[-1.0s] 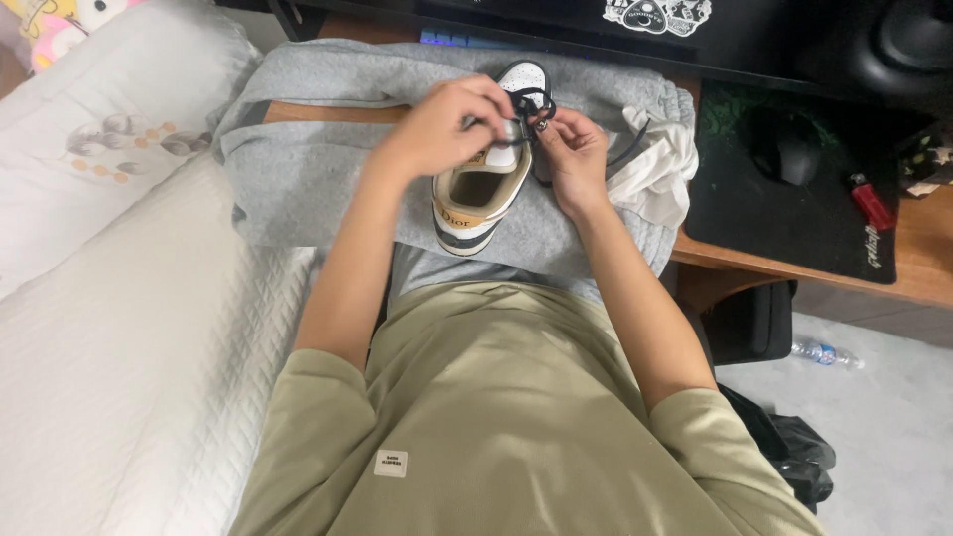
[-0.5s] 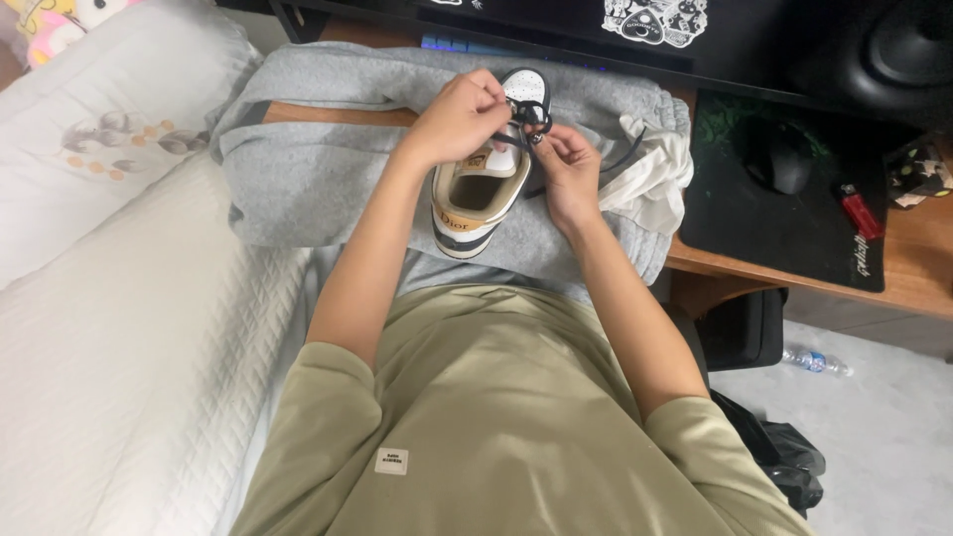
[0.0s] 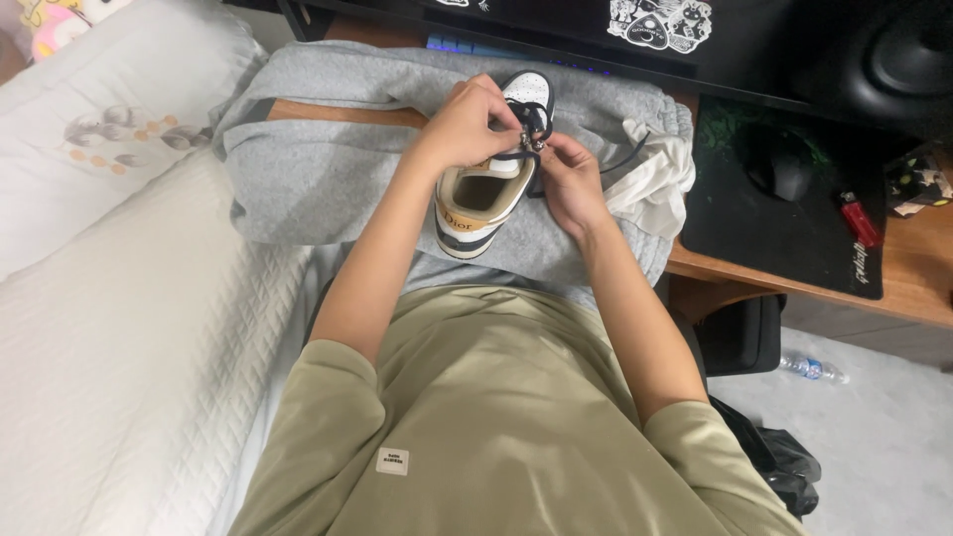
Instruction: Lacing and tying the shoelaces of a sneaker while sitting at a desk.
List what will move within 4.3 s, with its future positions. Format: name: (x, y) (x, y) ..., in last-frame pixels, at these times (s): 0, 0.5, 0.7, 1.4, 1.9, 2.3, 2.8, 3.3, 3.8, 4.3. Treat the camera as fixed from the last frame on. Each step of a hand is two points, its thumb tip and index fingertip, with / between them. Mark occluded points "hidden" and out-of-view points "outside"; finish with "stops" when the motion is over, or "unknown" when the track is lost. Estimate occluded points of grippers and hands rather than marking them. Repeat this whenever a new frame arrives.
black shoelace: (532, 131) (531, 130) (532, 131) (532, 126) (529, 129) (529, 128) (521, 128) (499, 123) stops
left hand: (519, 138)/(521, 135) (519, 143)/(522, 138) (518, 144)/(519, 138) (514, 137)/(516, 131) (516, 138)/(518, 131) (514, 135)/(518, 129) (503, 127)/(505, 125) (414, 106)/(416, 103) (195, 123)/(190, 126) (274, 134)/(274, 132)
right hand: (536, 148)/(538, 137) (536, 154)/(538, 139) (529, 150)/(532, 138) (529, 143)/(531, 129) (526, 145)/(529, 132) (525, 145)/(527, 133) (532, 150)/(525, 134) (512, 165)/(523, 154) stops

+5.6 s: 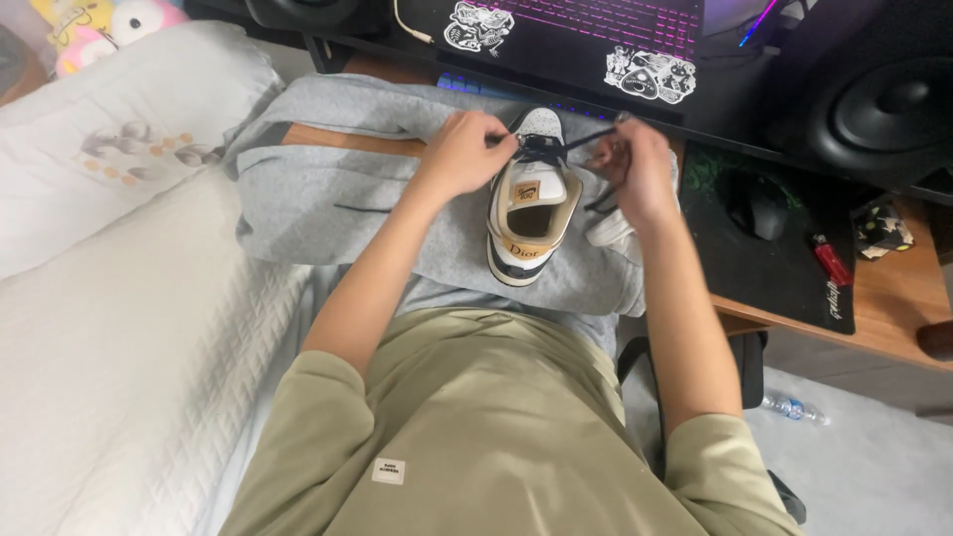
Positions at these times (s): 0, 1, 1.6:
black shoelace: (542, 147) (538, 152) (559, 179)
left hand: (516, 144)/(512, 146) (505, 155)/(503, 158) (555, 155)/(557, 166)
right hand: (618, 125)/(612, 147) (589, 251)/(585, 261) (589, 154)/(569, 200)

